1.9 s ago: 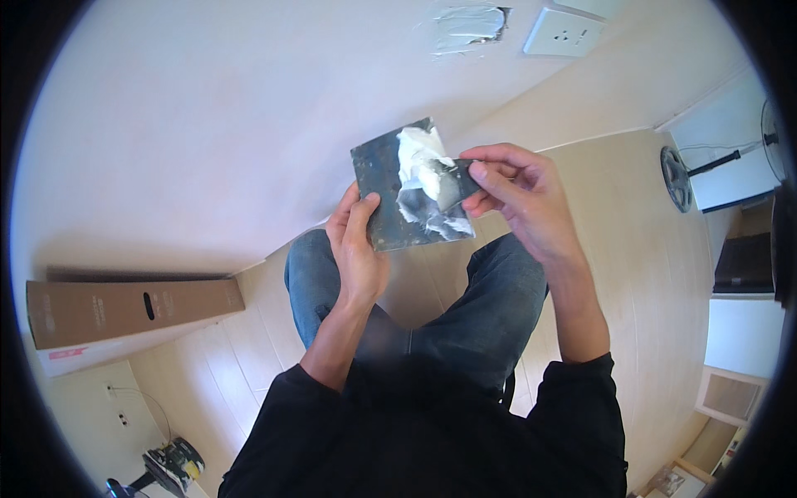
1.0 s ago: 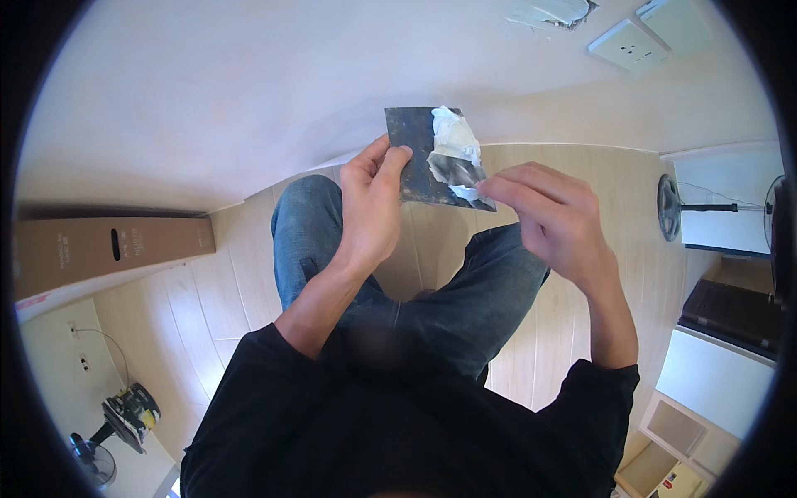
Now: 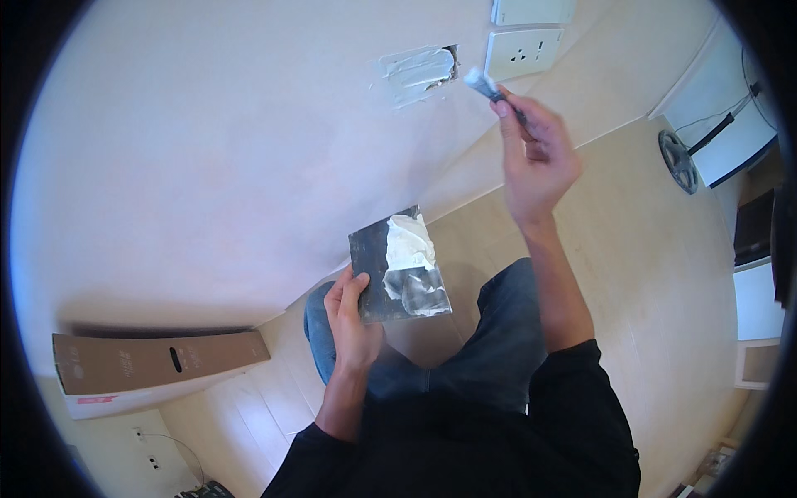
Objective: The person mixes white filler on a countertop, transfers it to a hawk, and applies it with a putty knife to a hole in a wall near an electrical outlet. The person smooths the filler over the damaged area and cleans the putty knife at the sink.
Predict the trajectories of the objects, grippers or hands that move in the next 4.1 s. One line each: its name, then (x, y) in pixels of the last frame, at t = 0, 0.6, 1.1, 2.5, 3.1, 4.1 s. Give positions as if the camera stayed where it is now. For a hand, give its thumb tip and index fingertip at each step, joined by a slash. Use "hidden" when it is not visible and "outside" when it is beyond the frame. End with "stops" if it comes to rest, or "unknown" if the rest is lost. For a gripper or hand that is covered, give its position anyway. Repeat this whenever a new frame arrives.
small putty knife: (491, 91) (459, 98) (477, 87) (435, 246) (425, 266) (515, 65)
left hand: (359, 274)/(368, 257) (354, 285)/(360, 268) (350, 293)/(355, 272) (360, 276)/(368, 248) (376, 271)/(376, 244) (357, 280)/(365, 263)
right hand: (498, 113)/(506, 95) (458, 124)/(457, 117) (464, 116)/(468, 103) (476, 237)/(453, 232) (449, 255)/(426, 247) (516, 84)/(526, 68)

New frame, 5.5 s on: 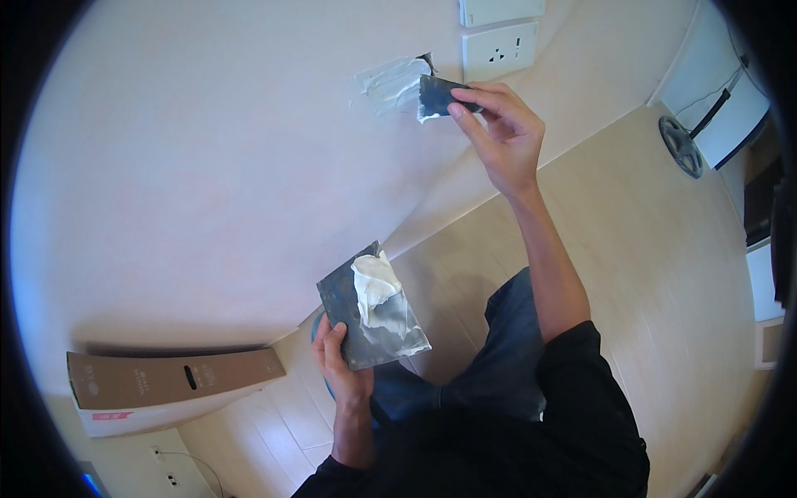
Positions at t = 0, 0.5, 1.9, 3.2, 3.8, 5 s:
small putty knife: (443, 97) (431, 73) (410, 118) (441, 115) (455, 75) (403, 115)
right hand: (452, 114)/(456, 88) (447, 79)/(449, 68) (401, 142)/(411, 125) (449, 124)/(440, 128) (430, 97)/(452, 70) (410, 142)/(415, 120)

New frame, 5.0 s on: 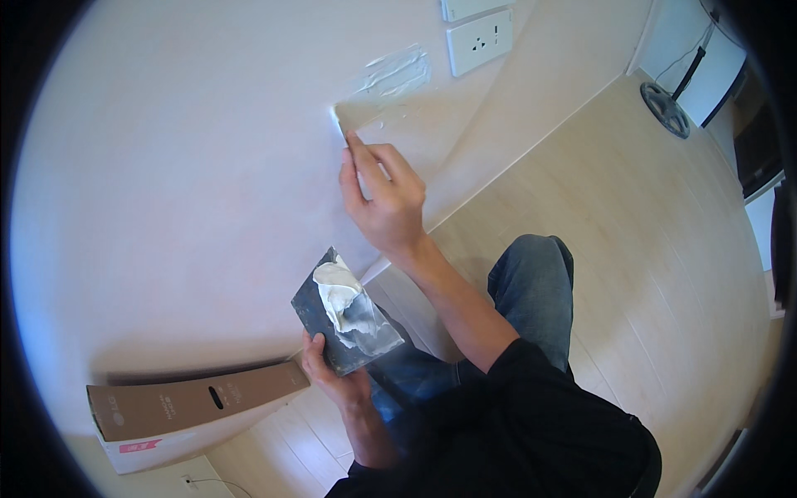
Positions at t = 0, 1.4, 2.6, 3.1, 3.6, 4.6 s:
small putty knife: (342, 128) (418, 84) (381, 131) (414, 76) (388, 97) (383, 165)
right hand: (354, 153)/(353, 130) (417, 109)/(424, 87) (408, 138)/(390, 127) (441, 92)/(421, 80) (415, 109)/(396, 101) (396, 181)/(396, 159)

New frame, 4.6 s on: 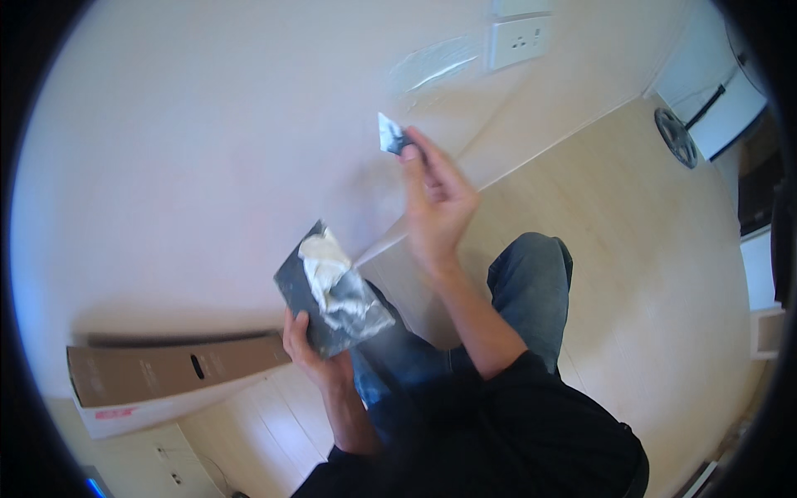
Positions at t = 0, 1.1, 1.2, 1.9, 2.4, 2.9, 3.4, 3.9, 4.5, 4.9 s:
rectangular metal hawk plate: (331, 291) (365, 284) (366, 282) (351, 278) (350, 279) (349, 281) stops
small putty knife: (395, 137) (366, 295) (378, 283) (443, 74) (433, 71) (440, 86) (476, 64) (430, 61) (477, 79) (423, 88)
left hand: (293, 316)/(295, 290) (349, 292)/(346, 269) (346, 288)/(348, 269) (322, 290)/(332, 272) (319, 299)/(321, 280) (315, 301)/(316, 277) (314, 302)/(318, 278) (314, 305)/(316, 282) (315, 306)/(314, 281) (311, 308)/(310, 286)
right hand: (406, 155)/(409, 133) (384, 290)/(370, 280) (383, 282)/(378, 270) (443, 89)/(454, 74) (418, 87)/(435, 65) (444, 110)/(455, 89) (471, 81)/(483, 63) (412, 90)/(423, 64) (480, 91)/(490, 78) (421, 108)/(436, 88)

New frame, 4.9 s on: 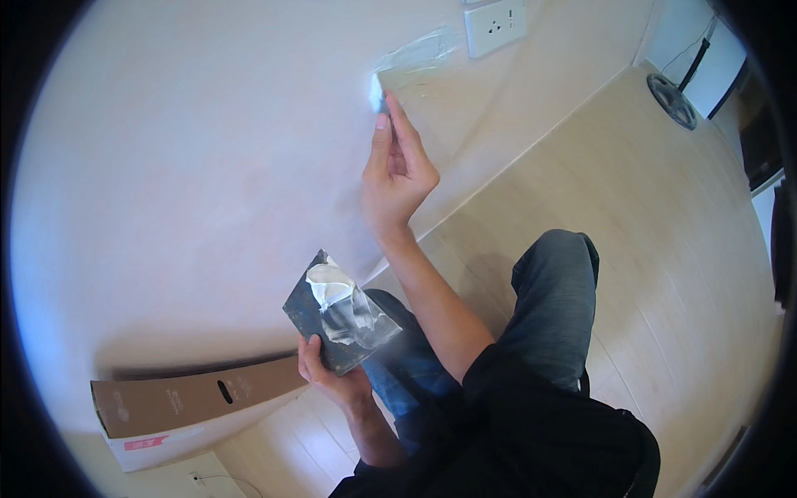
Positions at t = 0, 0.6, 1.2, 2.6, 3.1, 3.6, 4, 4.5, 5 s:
small putty knife: (380, 97) (444, 75) (363, 85) (351, 104) (368, 80) (378, 117) (416, 109) (377, 137) (375, 91)
left hand: (308, 341)/(305, 319) (311, 338)/(309, 314) (315, 338)/(321, 317) (314, 334)/(320, 313) (313, 334)/(317, 310) (315, 335)/(315, 310) (314, 338)/(311, 313) (314, 340)/(312, 318) (329, 336)/(312, 323)
right hand: (382, 120)/(395, 94) (461, 89)/(466, 69) (385, 105)/(375, 100) (371, 138)/(358, 114) (386, 107)/(377, 82) (380, 149)/(370, 132) (421, 131)/(423, 109) (376, 167)/(379, 145) (403, 116)/(393, 100)

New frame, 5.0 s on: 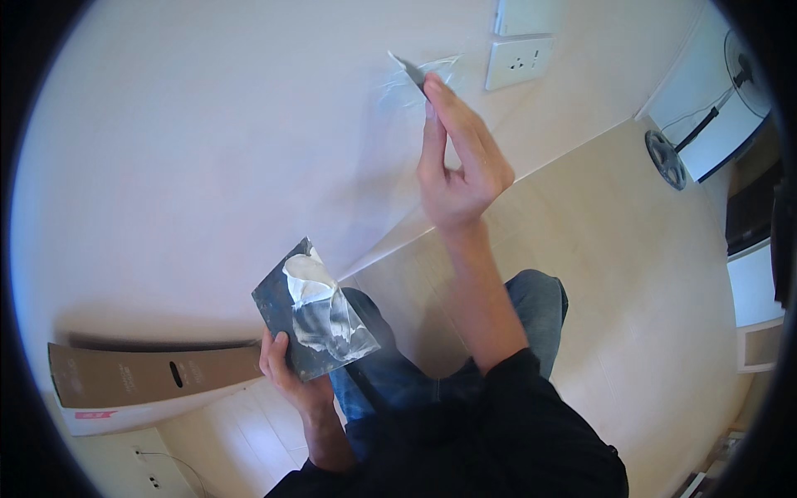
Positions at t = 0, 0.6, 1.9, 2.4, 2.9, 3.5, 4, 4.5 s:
rectangular metal hawk plate: (313, 311) (316, 310) (312, 310) (310, 311) (311, 311) (357, 312) (353, 294) (355, 286)
small putty knife: (413, 75) (409, 133) (482, 81) (448, 79) (464, 116) (363, 313) (446, 268) (444, 281)
left hand: (293, 338)/(276, 320) (279, 337)/(279, 313) (292, 341)/(279, 323) (272, 342)/(274, 309) (273, 344)/(273, 312) (313, 310)/(337, 284) (305, 296)/(333, 266) (312, 287)/(333, 262)
right hand: (434, 109)/(432, 88) (438, 157)/(426, 143) (481, 104)/(495, 84) (432, 115)/(444, 89) (467, 136)/(480, 118) (395, 328)/(387, 324) (471, 287)/(473, 267) (472, 296)/(473, 279)

